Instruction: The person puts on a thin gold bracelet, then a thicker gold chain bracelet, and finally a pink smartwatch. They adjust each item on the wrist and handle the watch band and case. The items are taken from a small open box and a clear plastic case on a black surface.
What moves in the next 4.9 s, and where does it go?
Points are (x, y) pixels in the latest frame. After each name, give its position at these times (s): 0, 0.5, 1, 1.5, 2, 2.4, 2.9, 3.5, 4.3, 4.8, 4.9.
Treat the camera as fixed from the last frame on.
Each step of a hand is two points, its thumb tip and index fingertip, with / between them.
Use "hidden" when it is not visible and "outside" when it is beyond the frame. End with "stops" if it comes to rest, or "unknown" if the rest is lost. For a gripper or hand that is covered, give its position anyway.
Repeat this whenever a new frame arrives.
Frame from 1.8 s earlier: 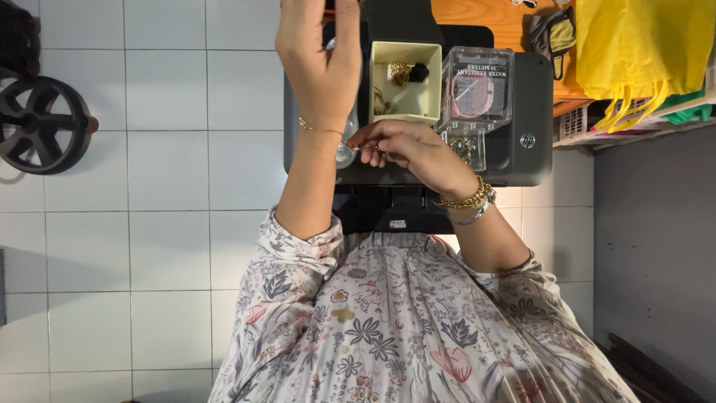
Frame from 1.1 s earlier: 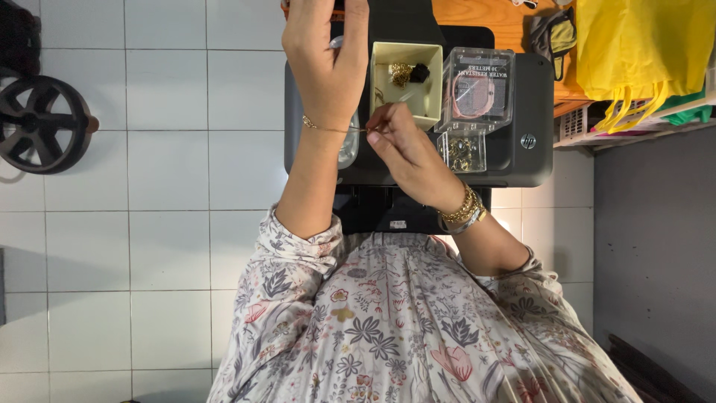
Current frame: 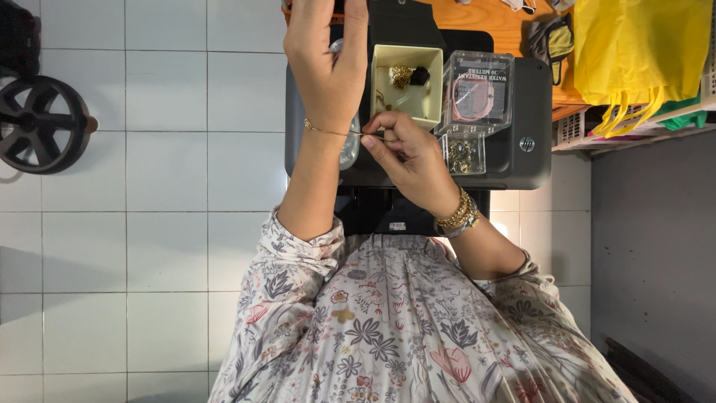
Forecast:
left hand: outside outside (381, 9)/outside (402, 26)/(411, 13) (407, 42)/(415, 34) (415, 73)/(422, 56) (399, 99)/(412, 60) (396, 104)/(416, 61) (415, 94)/(413, 83) (422, 91)/(425, 76) (425, 92)/(424, 79)
right hand: (366, 140)/(370, 131) (365, 143)/(369, 131) (366, 145)/(368, 133) (369, 149)/(371, 135) (418, 118)/(415, 111) (420, 100)/(422, 98) (412, 96)/(413, 93) (414, 98)/(418, 97) (425, 80)/(428, 72) (426, 71)/(431, 66) (424, 68)/(430, 61)

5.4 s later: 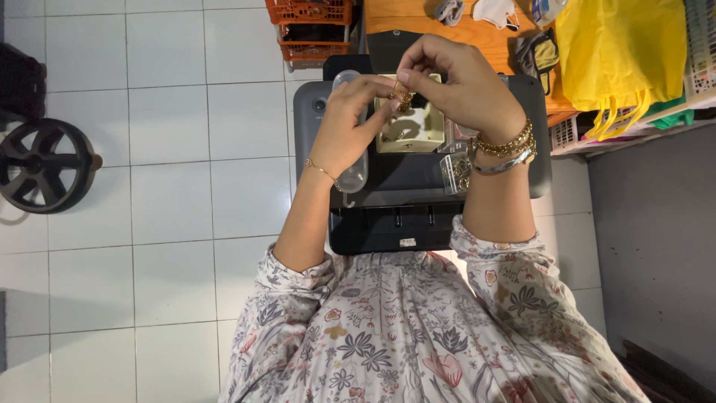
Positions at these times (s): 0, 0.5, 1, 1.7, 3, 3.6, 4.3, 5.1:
thin gold slider chain bracelet: (396, 90) (395, 81) (396, 94) (407, 101) (410, 112) (399, 128) (387, 129) (378, 147)
left hand: (396, 105)/(394, 98) (384, 94)/(384, 90) (378, 88)/(383, 82) (389, 94)/(395, 92) (426, 147)/(453, 121) (450, 131)/(478, 99) (439, 98)/(448, 66) (486, 91)/(505, 41)
right hand: (403, 77)/(404, 72) (411, 68)/(408, 61) (423, 95)/(409, 93) (430, 137)/(401, 91) (433, 179)/(404, 49) (420, 182)/(408, 42) (411, 180)/(382, 56) (401, 197)/(356, 108)

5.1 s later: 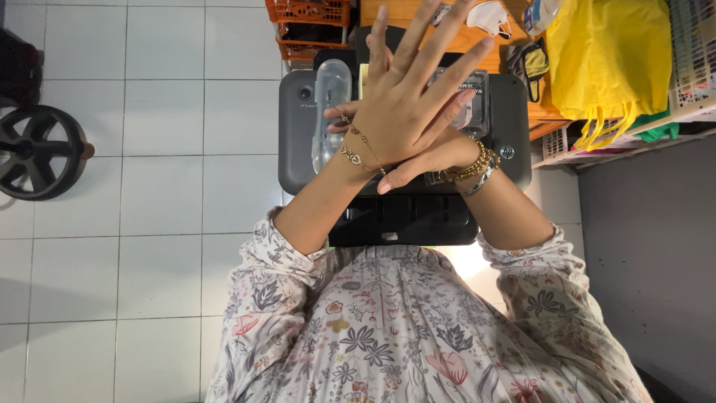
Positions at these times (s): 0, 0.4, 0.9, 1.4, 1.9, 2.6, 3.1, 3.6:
thin gold slider chain bracelet: (364, 140) (358, 148) (364, 156) (363, 159) (360, 155) (351, 161) (343, 150) (349, 141)
left hand: (470, 90)/(488, 43) (481, 78)/(493, 39) (483, 88)/(495, 60) (470, 88)/(470, 62) (469, 85)/(464, 63) (464, 87)/(458, 70) (454, 100)/(451, 91) (457, 80)/(452, 78)
right hand: (384, 190)/(343, 101) (377, 200)/(327, 114) (390, 209)/(325, 123) (395, 203)/(331, 117) (391, 197)/(324, 126) (378, 198)/(328, 109) (361, 178)/(337, 136) (370, 176)/(354, 151)

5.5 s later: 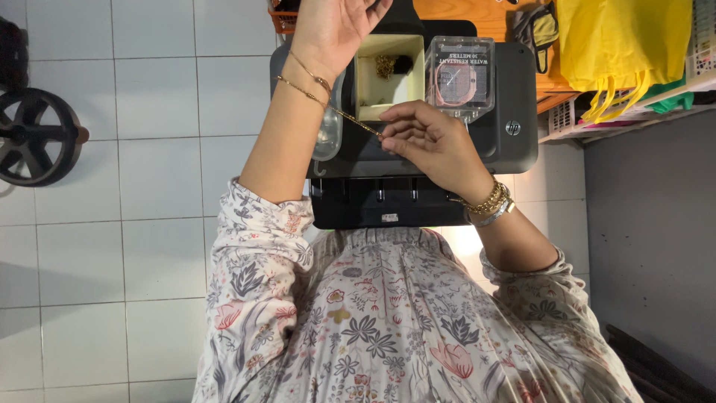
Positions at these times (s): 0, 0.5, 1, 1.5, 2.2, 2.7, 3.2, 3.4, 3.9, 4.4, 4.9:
thin gold slider chain bracelet: (322, 103) (326, 106) (331, 108) (345, 113) (368, 118) (370, 123) (373, 126) stops
right hand: (390, 143)/(386, 119) (403, 147)/(393, 143) (406, 146)/(394, 133) (398, 139)/(392, 126) (402, 136)/(405, 124) (401, 139)/(400, 129) (397, 142)/(397, 131) (397, 137)/(397, 128) (393, 140)/(394, 129) (398, 138)/(400, 128) (397, 139)/(431, 96)

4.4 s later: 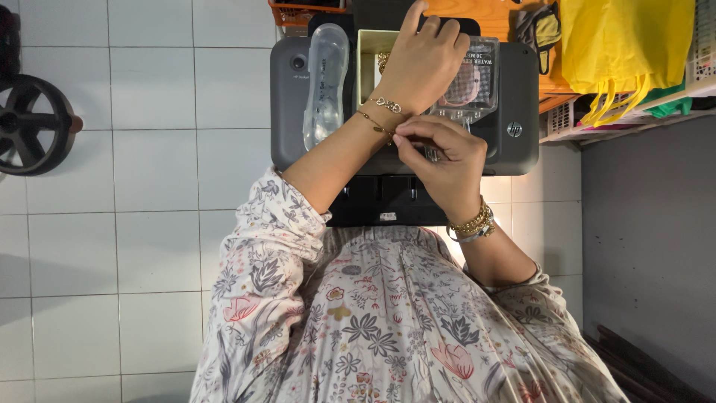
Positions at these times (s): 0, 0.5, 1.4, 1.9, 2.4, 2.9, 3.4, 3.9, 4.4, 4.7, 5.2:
left hand: (451, 50)/(450, 45) (453, 44)/(450, 43) (443, 34)/(440, 25) (443, 32)/(442, 23) (444, 35)/(442, 25) (445, 36)/(445, 26) (443, 31)/(444, 15) (445, 32)/(444, 19) (474, 41)/(469, 44) (499, 51)/(498, 53) (496, 54)/(490, 53)
right hand: (399, 136)/(402, 126) (399, 137)/(435, 94) (404, 132)/(476, 89) (403, 132)/(477, 87) (403, 132)/(477, 88) (407, 127)/(483, 80) (407, 129)/(478, 82) (402, 134)/(470, 82) (396, 141)/(433, 107) (386, 145)/(399, 132) (389, 158)/(396, 141)

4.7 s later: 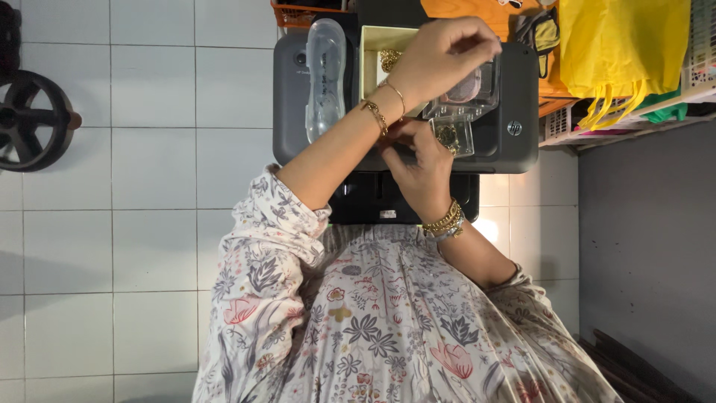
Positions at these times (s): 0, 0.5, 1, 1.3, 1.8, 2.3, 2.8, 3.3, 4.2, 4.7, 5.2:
thin gold slider chain bracelet: (377, 115) (377, 131) (371, 146) (369, 161) (361, 175) (359, 168) (373, 127) (367, 127) (353, 167) (298, 164) (288, 154)
left hand: (496, 50)/(494, 52) (492, 52)/(486, 51) (486, 75)/(480, 71) (478, 75)/(474, 68) (432, 107)/(427, 102) (431, 106)/(426, 96) (449, 96)/(443, 92) (468, 82)/(460, 82) (447, 118)/(447, 110) (387, 105)/(386, 98) (374, 96)/(379, 76)
right hand: (383, 142)/(397, 129) (386, 155)/(393, 138) (390, 150)/(396, 141) (385, 162)/(394, 154) (380, 182)/(384, 167) (370, 179)/(374, 169) (387, 138)/(396, 134) (373, 155)/(380, 145) (378, 171)/(376, 171) (413, 138)/(410, 135) (422, 86)/(425, 84)

